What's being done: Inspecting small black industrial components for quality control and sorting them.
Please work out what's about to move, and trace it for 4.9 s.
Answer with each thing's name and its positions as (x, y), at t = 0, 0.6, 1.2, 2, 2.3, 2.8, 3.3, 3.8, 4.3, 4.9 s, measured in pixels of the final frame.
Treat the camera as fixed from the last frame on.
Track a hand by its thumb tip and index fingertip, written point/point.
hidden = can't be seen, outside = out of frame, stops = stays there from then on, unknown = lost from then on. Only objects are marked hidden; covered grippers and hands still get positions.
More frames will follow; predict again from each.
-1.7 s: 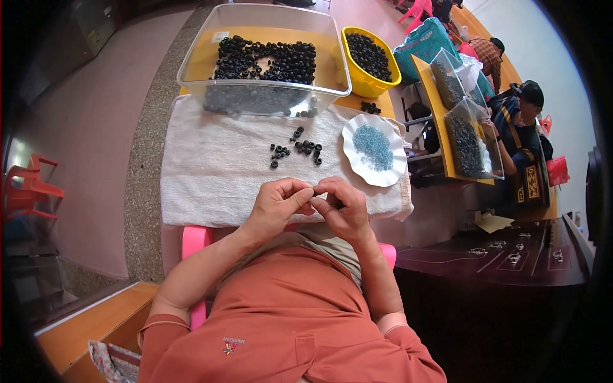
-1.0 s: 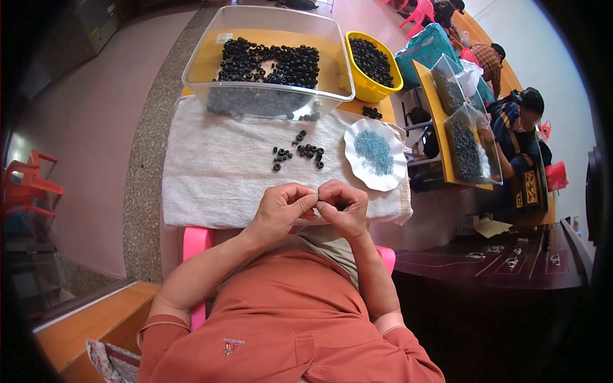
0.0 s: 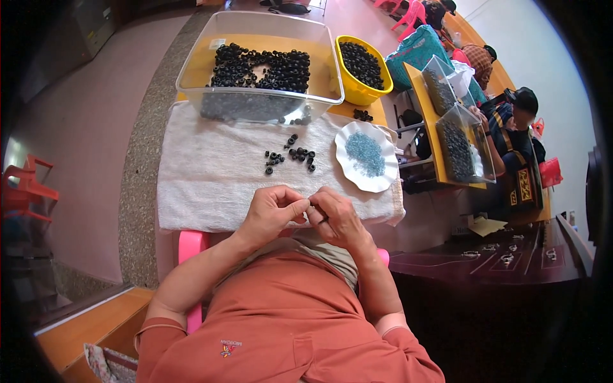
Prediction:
metal tweezers: (320, 212) (320, 204) (319, 187) (346, 162) (335, 130) (329, 149) stops
black plastic cap: hidden hidden hidden hidden (286, 179) (292, 180) (302, 190) hidden hidden hidden
left hand: (305, 202)/(306, 203) (297, 189)/(298, 191) (285, 179)/(286, 181) (283, 178)/(286, 178) (281, 174)/(288, 170) (286, 178)/(293, 175) (294, 187)/(297, 182) (300, 201)/(300, 191) (301, 200)/(303, 194) (300, 199)/(302, 196)
right hand: (311, 208)/(312, 204) (311, 200)/(313, 195) (314, 186)/(318, 179) (347, 170)/(346, 157) (339, 138)/(341, 121) (313, 188)/(313, 173) (301, 198)/(301, 181) (305, 208)/(300, 194) (365, 179)/(365, 168) (359, 171)/(358, 170)

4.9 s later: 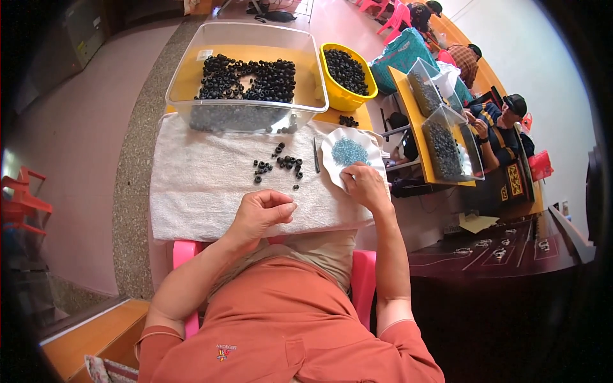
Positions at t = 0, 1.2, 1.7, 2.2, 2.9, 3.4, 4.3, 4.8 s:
black plastic cap: hidden hidden hidden hidden hidden hidden (301, 218) (292, 201)
left hand: (289, 206)/(291, 202) (289, 202)/(289, 200) (299, 217)/(303, 213) (302, 224)/(303, 222) (302, 222)/(301, 221) (302, 222)/(303, 220) (299, 218)/(295, 216) (289, 201)/(288, 197)
right hand: (346, 176)/(346, 175) (345, 191)/(345, 189) (311, 217)/(313, 212) (314, 230)/(311, 223) (309, 227)/(307, 221) (311, 221)/(305, 220) (307, 226)/(304, 217) (306, 195)/(305, 187)

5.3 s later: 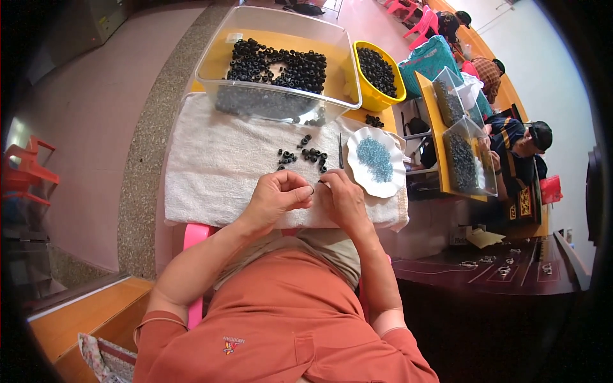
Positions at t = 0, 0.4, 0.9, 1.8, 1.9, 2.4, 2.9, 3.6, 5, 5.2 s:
black plastic cap: (312, 191) (311, 191) (315, 193) (315, 194) (315, 193) (314, 194) (314, 193) (311, 191) (371, 157) hidden
right hand: (324, 185)/(325, 180) (326, 189)/(326, 180) (324, 190)/(322, 184) (318, 197)/(317, 193) (318, 198)/(317, 192) (315, 204)/(316, 190) (312, 204)/(314, 190) (310, 203)/(315, 190) (363, 161)/(373, 152) (400, 91)/(409, 83)

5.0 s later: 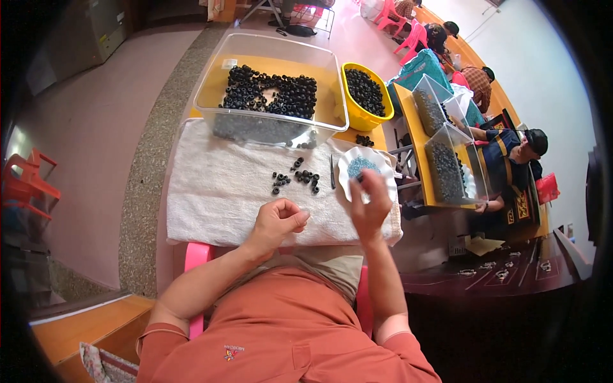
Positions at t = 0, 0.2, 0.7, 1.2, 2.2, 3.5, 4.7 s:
small black ring insert: hidden hidden (312, 183) (312, 187) (312, 213) (308, 221) (310, 219)
right hand: (354, 182)/(362, 172) (387, 112)/(395, 102) (345, 160)/(345, 153) (314, 197)/(320, 189) (317, 215)/(315, 208) (307, 228)/(309, 221) (361, 191)/(360, 186)

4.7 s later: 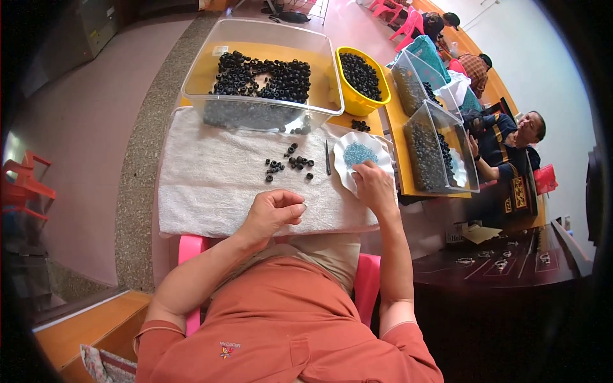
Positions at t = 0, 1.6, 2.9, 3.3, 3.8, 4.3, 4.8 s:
right hand: (357, 176)/(356, 171) (352, 175)/(351, 174) (354, 177)/(353, 175) (351, 185)/(349, 181) (348, 192)/(346, 185) (328, 205)/(326, 198) (312, 210)/(309, 209)

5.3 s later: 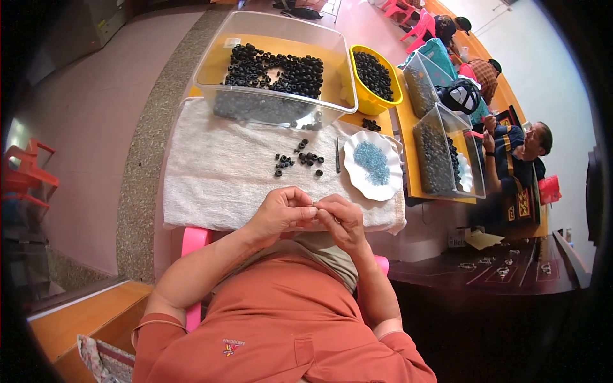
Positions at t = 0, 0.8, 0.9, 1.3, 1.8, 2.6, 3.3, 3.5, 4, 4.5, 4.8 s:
black plastic cap: hidden hidden hidden (301, 164) (317, 180) (323, 184) (322, 185) (323, 183) (322, 192) (319, 201) (318, 203)
right hand: (318, 213)/(316, 206) (299, 174)/(300, 160) (297, 171)/(298, 158) (301, 169)/(303, 163) (318, 184)/(316, 177) (324, 188)/(322, 179) (325, 187)/(322, 181) (327, 186)/(324, 180) (325, 191)/(321, 187) (320, 201)/(317, 200) (320, 202)/(317, 203)

